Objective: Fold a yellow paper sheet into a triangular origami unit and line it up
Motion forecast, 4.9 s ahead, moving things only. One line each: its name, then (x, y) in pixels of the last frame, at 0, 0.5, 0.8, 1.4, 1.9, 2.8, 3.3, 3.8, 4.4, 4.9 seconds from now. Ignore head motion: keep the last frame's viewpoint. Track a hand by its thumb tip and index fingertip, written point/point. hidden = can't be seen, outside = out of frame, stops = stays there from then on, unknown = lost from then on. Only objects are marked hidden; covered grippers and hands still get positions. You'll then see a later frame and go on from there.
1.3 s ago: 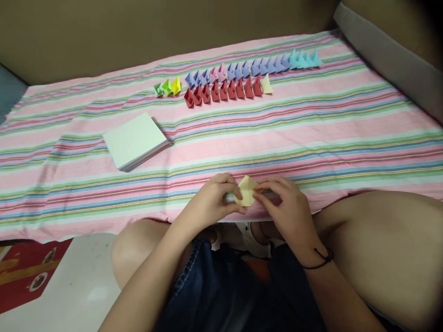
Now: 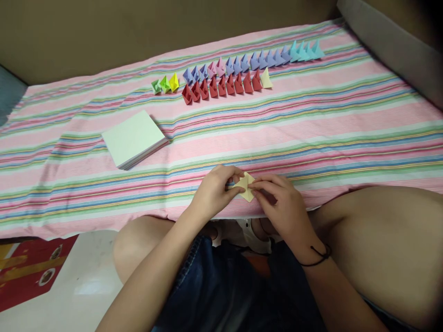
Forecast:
pale yellow folded paper: (246, 186) (246, 186) (246, 187) (250, 186) (248, 180) (246, 188) (248, 193) (250, 196) (248, 192) (242, 194)
left hand: (242, 189)/(245, 176) (239, 185)/(245, 181) (239, 186)/(243, 175) (246, 193)/(249, 187) (246, 184)/(244, 179) (251, 193)/(247, 182) (250, 193)/(250, 183) (253, 191)/(250, 187) (251, 189)/(247, 186) (249, 186)/(247, 186)
right hand: (256, 190)/(247, 188) (256, 190)/(248, 189) (256, 190)/(248, 189) (254, 193)/(246, 184) (257, 171)/(253, 169) (249, 192)/(248, 174) (258, 184)/(252, 180) (256, 184)/(251, 180) (262, 185)/(255, 176) (250, 195)/(246, 184)

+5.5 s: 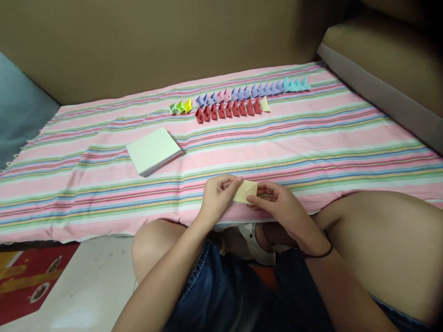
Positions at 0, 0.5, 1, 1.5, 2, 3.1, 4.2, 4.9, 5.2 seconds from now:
pale yellow folded paper: (246, 192) (244, 194) (247, 202) (254, 196) (245, 191) stops
left hand: (247, 179)/(244, 189) (254, 195)/(248, 193) (255, 190)/(244, 196) (251, 191)/(249, 188) (239, 190)/(242, 183) (238, 188)/(243, 185) (235, 189)/(242, 185) (241, 188)/(243, 185) (242, 189)/(242, 185)
right hand: (248, 196)/(247, 190) (251, 194)/(250, 193) (253, 193)/(251, 195) (255, 183)/(251, 187) (255, 194)/(247, 190) (252, 185)/(250, 187) stops

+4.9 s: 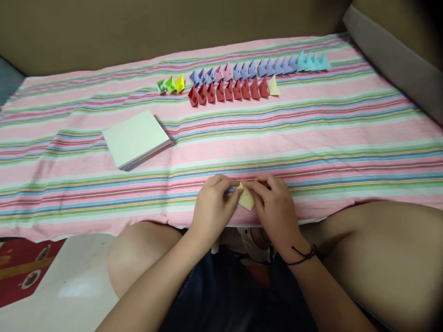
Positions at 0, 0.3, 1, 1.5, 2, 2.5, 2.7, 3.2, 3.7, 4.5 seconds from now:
pale yellow folded paper: (246, 196) (245, 195) (244, 196) (246, 198) (266, 177) (252, 169) (257, 176) (258, 187) (270, 200) (261, 186)
left hand: (239, 190)/(242, 187) (240, 190)/(240, 186) (234, 190)/(239, 185) (239, 193)/(243, 190) (272, 167)/(269, 160) (251, 162)/(244, 155) (263, 174)/(249, 163) (263, 187)/(258, 183) (267, 203)/(271, 190) (260, 175)/(251, 179)
right hand: (250, 188)/(242, 182) (250, 188)/(242, 182) (250, 187)/(242, 181) (249, 193)/(248, 191) (273, 177)/(265, 158) (260, 166)/(249, 159) (255, 168)/(257, 180) (260, 178)/(261, 191) (267, 191)/(263, 195) (265, 190)/(262, 177)

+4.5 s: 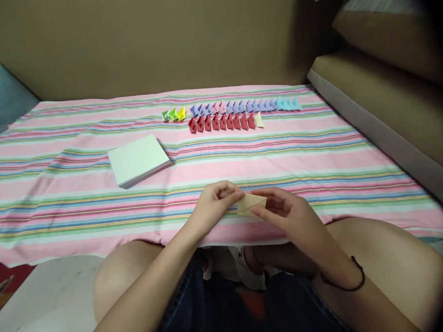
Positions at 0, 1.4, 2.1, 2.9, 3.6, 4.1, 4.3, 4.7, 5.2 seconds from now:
pale yellow folded paper: (250, 204) (247, 207) (244, 207) (244, 207) (244, 207) (249, 203) (253, 217) (251, 208) (249, 212)
left hand: (249, 193)/(242, 197) (243, 216)/(247, 217) (240, 215)/(245, 216) (235, 211)/(244, 202) (233, 209)/(245, 204) (248, 207)/(250, 202) (250, 211)/(253, 208) (261, 214)/(251, 206) (253, 206)/(245, 212)
right hand: (253, 207)/(251, 195) (256, 214)/(248, 211) (257, 207)/(246, 210) (250, 203)/(249, 205) (247, 206)/(249, 205) (249, 206)/(255, 209) (249, 209)/(249, 207) (256, 202)/(259, 206) (254, 203)/(254, 205)

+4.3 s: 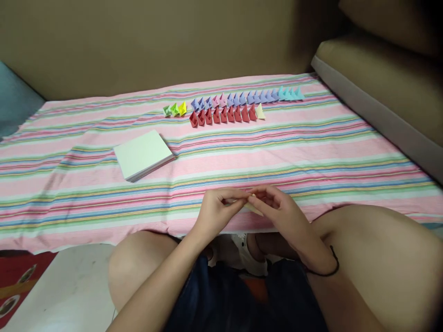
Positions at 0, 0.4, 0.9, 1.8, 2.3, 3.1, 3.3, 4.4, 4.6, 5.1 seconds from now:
pale yellow folded paper: (253, 205) (251, 197) (250, 201) (251, 200) (246, 191) (242, 197) (248, 198) (248, 198) (249, 198) (252, 193)
left hand: (250, 200)/(253, 197) (260, 202)/(251, 195) (253, 195)/(246, 200) (253, 193)/(252, 198) (244, 187)/(245, 190) (249, 204)/(249, 198) (248, 202)/(250, 200) (249, 193)/(247, 190) (251, 192)/(248, 190) (254, 198)/(251, 187)
right hand: (249, 198)/(249, 197) (256, 191)/(258, 194) (254, 192)/(254, 194) (253, 190)/(252, 193) (250, 198)/(249, 189) (249, 201)/(250, 186) (256, 201)/(256, 184) (252, 201)/(255, 190) (253, 199)/(254, 189) (260, 197)/(255, 188)

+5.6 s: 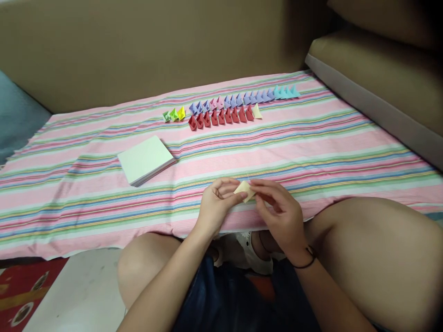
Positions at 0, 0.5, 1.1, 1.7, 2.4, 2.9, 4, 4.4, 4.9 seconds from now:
pale yellow folded paper: (244, 190) (245, 189) (246, 198) (246, 202) (251, 197) (248, 194) (249, 198) (249, 201) (248, 191)
left hand: (250, 195)/(240, 185) (245, 187)/(242, 183) (250, 197)/(247, 192) (251, 194)/(250, 194) (255, 195)/(254, 187) (261, 207)/(246, 200) (247, 188)/(248, 191) (251, 190)/(250, 194) (233, 180)/(233, 182)
right hand: (258, 198)/(250, 189) (247, 198)/(251, 191) (251, 195)/(251, 198) (250, 196)/(248, 196) (253, 196)/(251, 191) (254, 193)/(254, 191) (254, 194)/(253, 195) (254, 194)/(249, 194) (265, 186)/(263, 187)

